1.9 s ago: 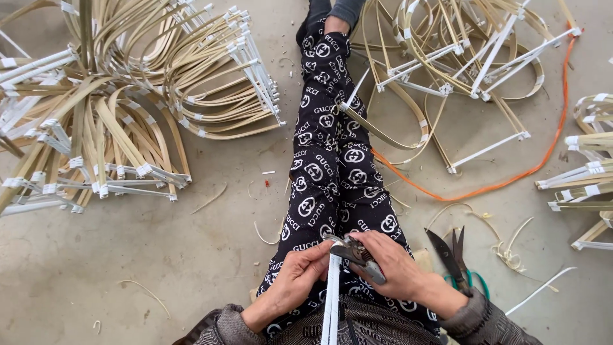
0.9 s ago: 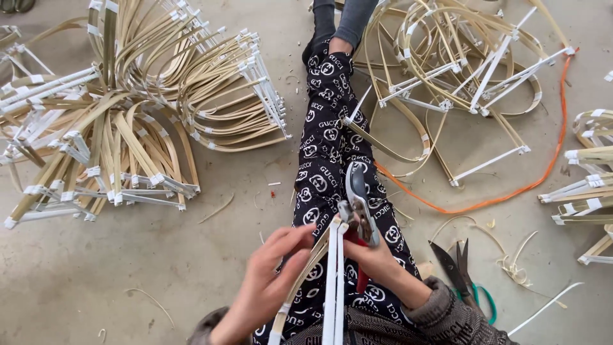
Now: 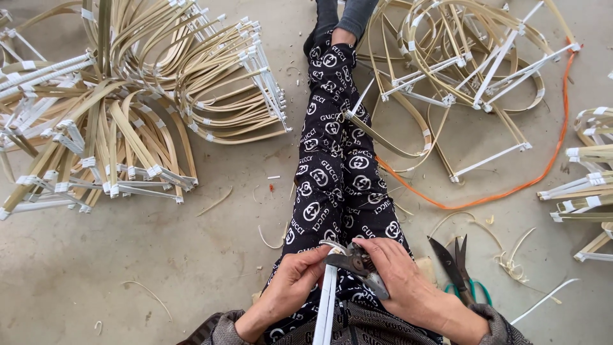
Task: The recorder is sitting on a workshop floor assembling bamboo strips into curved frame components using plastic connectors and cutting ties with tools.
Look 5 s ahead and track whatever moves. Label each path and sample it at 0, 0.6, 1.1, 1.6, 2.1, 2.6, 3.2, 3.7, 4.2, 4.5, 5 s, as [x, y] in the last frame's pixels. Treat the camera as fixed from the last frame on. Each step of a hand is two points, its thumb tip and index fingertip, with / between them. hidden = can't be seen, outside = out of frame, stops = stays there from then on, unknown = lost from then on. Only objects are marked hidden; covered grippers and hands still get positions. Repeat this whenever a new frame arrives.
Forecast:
red-handled pruning shears: [362, 265] [358, 260] [340, 245] [328, 261] [328, 261] [328, 261] [328, 261] [328, 261] [327, 252] [340, 230] [349, 243]
U-shaped bamboo frame with white crossbar: [326, 300] [332, 299] [258, 253] [307, 185] [436, 44] stops
U-shaped bamboo frame with white crossbar: hidden hidden hidden hidden [235, 132] [228, 167] [321, 213] [299, 218] [230, 243] [266, 270] [318, 282]
left hand: [326, 263]/[339, 251] [328, 263]/[341, 254] [249, 198]/[258, 184] [247, 178]/[249, 163] [257, 161]/[259, 142] [230, 199]/[241, 189] [266, 237]/[276, 204] [240, 174]/[234, 145] [250, 173]/[259, 162] [275, 207]/[287, 191] [308, 247]/[321, 233]
right hand: [374, 285]/[357, 238] [362, 266]/[355, 247] [325, 257]/[336, 218] [371, 196]/[359, 189] [384, 183]/[373, 171] [351, 194]/[339, 184] [358, 199]/[346, 182] [334, 268]/[337, 253] [343, 277]/[328, 221] [351, 249]/[344, 215] [356, 248]/[345, 213]

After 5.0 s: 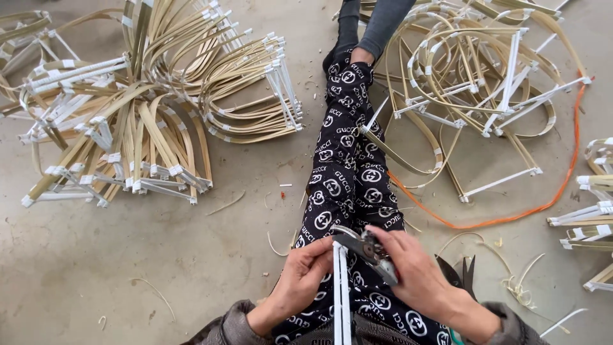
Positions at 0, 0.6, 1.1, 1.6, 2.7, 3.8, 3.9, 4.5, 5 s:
red-handled pruning shears: [374, 255] [398, 233] [387, 246] [494, 247] [378, 276] [354, 265] stops
U-shaped bamboo frame with white crossbar: [341, 292] [332, 269] [358, 295] [351, 300] [346, 307] [308, 213] [317, 216] [337, 221] [316, 206]
dark-bladed knife: [454, 278] [454, 278] [454, 278] [454, 278] [454, 278] [454, 278] [471, 276] [476, 281] [416, 296]
left hand: [333, 256]/[345, 243] [274, 265]/[281, 223] [362, 269]/[365, 252] [354, 264]/[368, 252] [348, 267]/[362, 258] [262, 213]/[251, 177] [276, 222]/[259, 176] [328, 235]/[312, 182] [284, 202]/[282, 177]
right hand: [380, 261]/[372, 225] [372, 255]/[370, 224] [363, 278]/[360, 236] [449, 247]/[463, 230] [385, 289]/[369, 245] [467, 281]/[471, 276] [458, 283]/[463, 276] [453, 262]/[467, 265] [370, 274]/[353, 246]

